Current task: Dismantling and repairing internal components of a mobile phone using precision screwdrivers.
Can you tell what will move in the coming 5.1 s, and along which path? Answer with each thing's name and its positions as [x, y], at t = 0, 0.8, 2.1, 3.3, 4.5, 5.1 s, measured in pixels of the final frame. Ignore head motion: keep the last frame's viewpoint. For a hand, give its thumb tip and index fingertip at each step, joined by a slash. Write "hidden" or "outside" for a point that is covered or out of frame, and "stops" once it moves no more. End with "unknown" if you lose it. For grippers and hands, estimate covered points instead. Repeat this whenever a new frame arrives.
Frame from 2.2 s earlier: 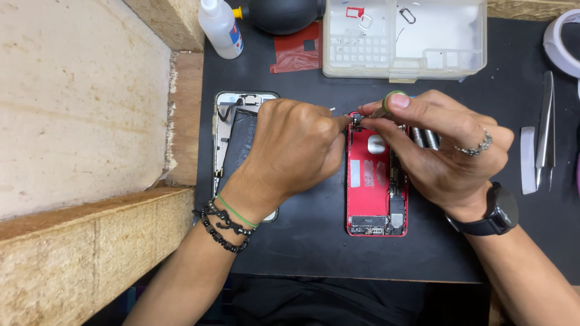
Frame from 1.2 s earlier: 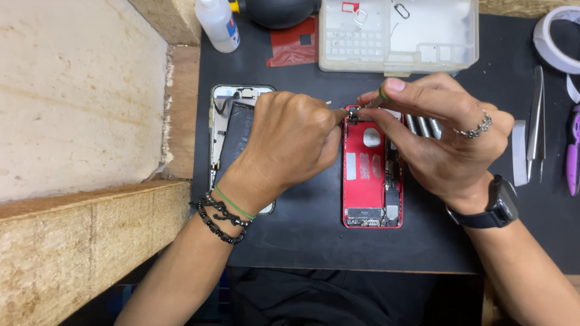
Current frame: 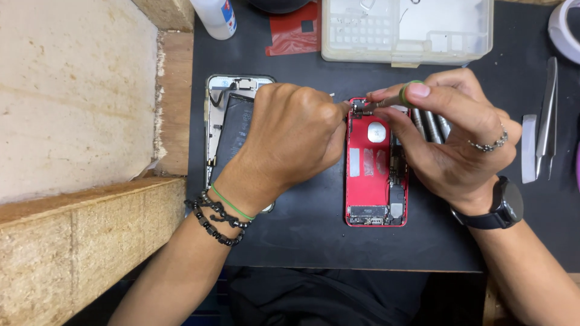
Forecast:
green-capped precision screwdriver: [387, 102] [502, 54] [570, 18] [463, 123] stops
red-capped precision screwdriver: [444, 128] [444, 128] [444, 128] [444, 128] [452, 123] [461, 113]
left hand: [333, 117]/[322, 128] [333, 125]/[342, 131] [343, 105]/[334, 116] [331, 121]/[358, 101] [330, 114]/[329, 123] [362, 157]/[364, 93]
right hand: [382, 101]/[418, 94] [491, 45]/outside [574, 4]/outside [469, 122]/[465, 71] [461, 136]/[446, 80] [458, 128]/[456, 69]

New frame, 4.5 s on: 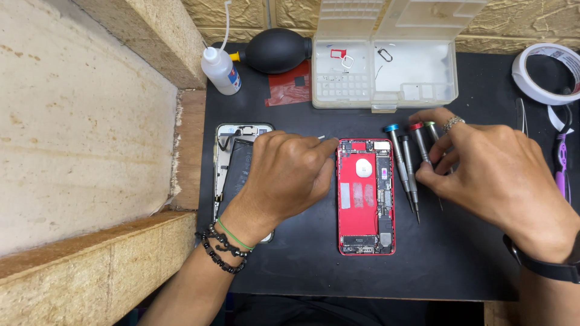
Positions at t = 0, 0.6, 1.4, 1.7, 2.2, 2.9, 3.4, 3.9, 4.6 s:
green-capped precision screwdriver: [439, 145] [439, 145] [439, 145] [439, 145] [439, 145] [451, 117] [383, 128] [374, 131] [365, 132]
opened red phone chassis: [365, 196] [365, 196] [377, 193] [380, 191] [370, 188] stops
left hand: [319, 155]/[318, 162] [346, 191]/[344, 138] [377, 268]/[353, 121] [378, 265]/[348, 112] [363, 262]/[365, 121] [366, 250]/[346, 131] [355, 206]/[339, 133] stops
right hand: [433, 170]/[416, 123] [429, 163]/[421, 115] [425, 162]/[414, 117] [418, 157]/[414, 116] [432, 142]/[447, 100] [447, 111]/[488, 67] [387, 125]/[430, 116] [384, 127]/[421, 120] [375, 130]/[417, 128]

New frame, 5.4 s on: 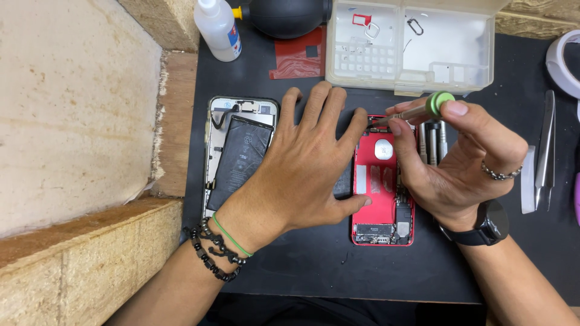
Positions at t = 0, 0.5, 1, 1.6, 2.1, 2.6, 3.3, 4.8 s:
green-capped precision screwdriver: [410, 113] [505, 75] [506, 155] [516, 154] stops
red-capped precision screwdriver: [442, 143] [442, 143] [442, 143] [450, 144] [467, 139] [510, 44] outside outside
left hand: [366, 200]/[358, 117] [365, 199]/[360, 116] [370, 201]/[365, 118] [371, 203]/[365, 119] [370, 199]/[362, 115] [369, 185]/[364, 118] [366, 176]/[363, 100] [368, 177]/[362, 101]
right hand: [393, 117]/[456, 119] [478, 81]/[499, 72] [471, 145]/[475, 104] [460, 155]/[464, 138] [468, 154]/[474, 87] [487, 61]/outside outside [417, 6]/outside

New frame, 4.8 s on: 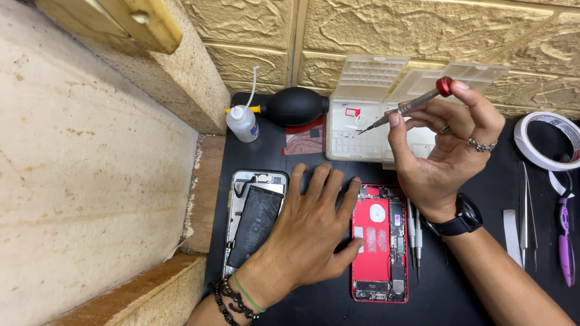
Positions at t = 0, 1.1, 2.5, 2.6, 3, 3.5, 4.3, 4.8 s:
red-capped precision screwdriver: [404, 108] [433, 152] [419, 171] [421, 172] [465, 178] [462, 190] stops
left hand: [364, 241]/[356, 180] [347, 198]/[356, 180] [380, 218]/[379, 220] stops
right hand: [393, 115]/[457, 92] [431, 153]/[490, 124] [424, 174]/[459, 142] [425, 174]/[462, 142] [456, 180]/[544, 160] [452, 187]/[561, 176] [448, 189]/[557, 179] [450, 189]/[556, 181]

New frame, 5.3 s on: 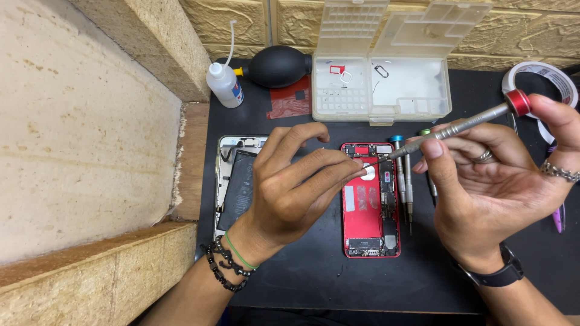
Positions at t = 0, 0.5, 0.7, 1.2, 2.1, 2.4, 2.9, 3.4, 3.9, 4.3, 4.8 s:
red-capped precision screwdriver: [444, 133] [440, 135] [443, 134] [445, 133] [456, 169] [435, 177] stops
blue-capped precision screwdriver: [401, 180] [401, 180] [401, 180] [401, 180] [401, 180] [401, 180] [401, 180] [403, 177] [413, 180] [423, 142] [443, 135]
right hand: [431, 135]/[536, 104] [429, 136]/[531, 109] [430, 134]/[534, 105] [432, 133]/[535, 105] [456, 179]/[444, 136] [450, 177]/[442, 131] [399, 155]/[399, 129] [399, 150]/[401, 132] [413, 144]/[403, 123] [438, 116]/[438, 101] [444, 125]/[486, 90]

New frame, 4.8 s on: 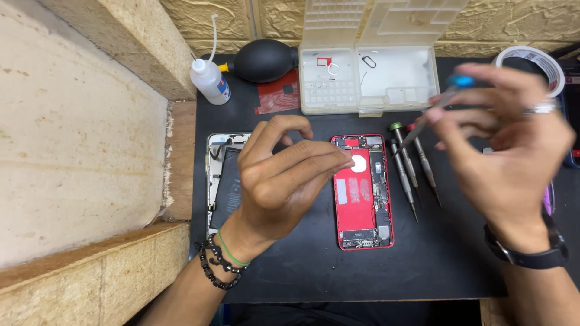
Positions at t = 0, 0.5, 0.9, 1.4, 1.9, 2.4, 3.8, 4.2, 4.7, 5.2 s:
blue-capped precision screwdriver: [428, 118] [436, 128] [434, 131] [433, 132] stops
left hand: [344, 148]/[349, 154] [348, 162]/[349, 166] [351, 163]/[350, 165] [352, 164]/[352, 166] [353, 164]/[352, 165] [353, 165]/[348, 165] [350, 162]/[350, 163] [353, 165]/[349, 165] stops
right hand: [428, 109]/[468, 70] [456, 113]/[522, 82] [455, 116]/[517, 88] [456, 119]/[516, 92] [456, 119]/[517, 94] [458, 120]/[519, 98] [456, 121]/[521, 99] [457, 120]/[520, 99] [455, 120]/[518, 100] [456, 123]/[522, 99]

